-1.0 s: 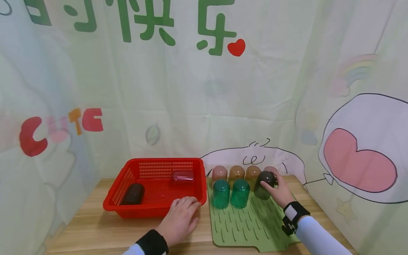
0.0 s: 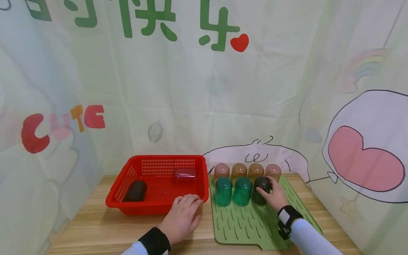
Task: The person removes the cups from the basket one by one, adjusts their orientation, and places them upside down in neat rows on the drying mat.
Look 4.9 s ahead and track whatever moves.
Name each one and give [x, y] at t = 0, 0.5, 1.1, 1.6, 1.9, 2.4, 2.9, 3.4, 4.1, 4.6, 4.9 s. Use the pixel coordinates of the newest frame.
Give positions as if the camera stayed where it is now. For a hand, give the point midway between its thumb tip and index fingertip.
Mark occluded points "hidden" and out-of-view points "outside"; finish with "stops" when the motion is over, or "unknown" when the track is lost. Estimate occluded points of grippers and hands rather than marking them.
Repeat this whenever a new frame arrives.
left hand: [195, 209] [195, 209] [195, 209] [195, 209] [195, 209] [195, 209] [193, 206] [162, 181] [142, 173] [141, 182] [140, 188]
right hand: [254, 181] [255, 182] [258, 182] [251, 208] [250, 233] [252, 248] stops

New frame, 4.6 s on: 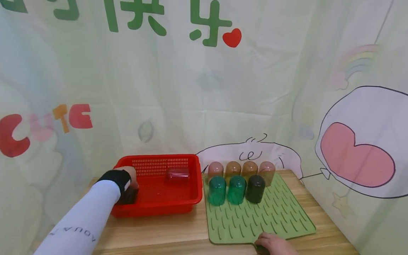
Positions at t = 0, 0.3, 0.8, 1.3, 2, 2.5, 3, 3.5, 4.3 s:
dark gray translucent cup: [129, 196] [130, 196] [137, 194] [142, 192] [156, 177] [165, 175] [176, 178] [188, 185] [200, 195]
left hand: [132, 184] [131, 190] [134, 194] [136, 196] [151, 175] [160, 171] [168, 173] [179, 179] [193, 188]

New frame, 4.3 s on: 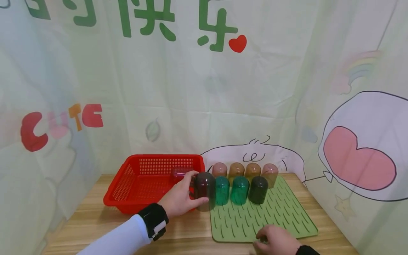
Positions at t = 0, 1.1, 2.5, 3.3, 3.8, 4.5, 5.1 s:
dark gray translucent cup: [205, 191] [208, 196] [247, 177] [287, 172] [281, 183] [277, 188] [277, 189]
left hand: [197, 186] [199, 191] [191, 206] stops

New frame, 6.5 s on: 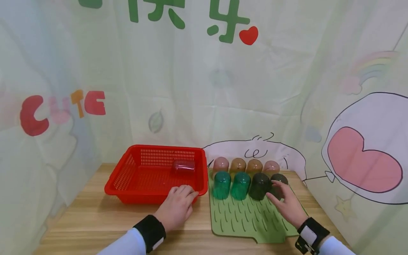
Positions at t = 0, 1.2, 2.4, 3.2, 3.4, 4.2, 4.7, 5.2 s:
clear pinkish cup: [184, 166] [184, 166] [184, 166] [184, 166] [184, 166] [187, 169] [187, 170] [192, 160]
left hand: [190, 200] [190, 198] [178, 159] [177, 163] [179, 165] [179, 169] [180, 171] [182, 163]
right hand: [260, 186] [240, 240] stops

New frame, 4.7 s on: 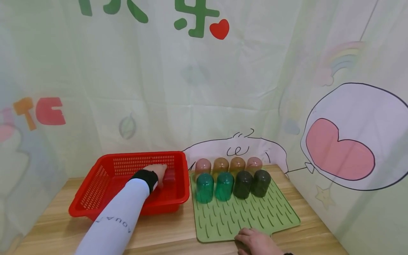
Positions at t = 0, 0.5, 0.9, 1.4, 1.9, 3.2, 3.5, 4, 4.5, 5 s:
clear pinkish cup: [167, 176] [171, 165] [169, 162] [171, 165] [179, 182] [190, 192] [194, 194] [194, 201] [198, 199] [202, 194]
left hand: [159, 178] [161, 170] [162, 165] [163, 169] [173, 185] [181, 195] [181, 191] [183, 201] [183, 199] [184, 197]
right hand: [227, 244] [228, 245] [228, 245] [228, 246] [227, 245] [183, 198] [184, 200] [186, 203] [192, 199] [201, 191]

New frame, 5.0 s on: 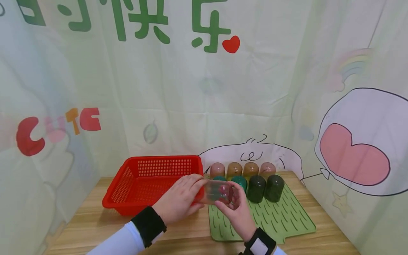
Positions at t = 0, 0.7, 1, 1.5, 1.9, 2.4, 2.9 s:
clear pinkish cup: [215, 192] [228, 188] [234, 187] [234, 200] [230, 204] stops
left hand: [199, 194] [187, 206] [184, 209] stops
right hand: [214, 189] [229, 180] [232, 181] [227, 192] [223, 195] stops

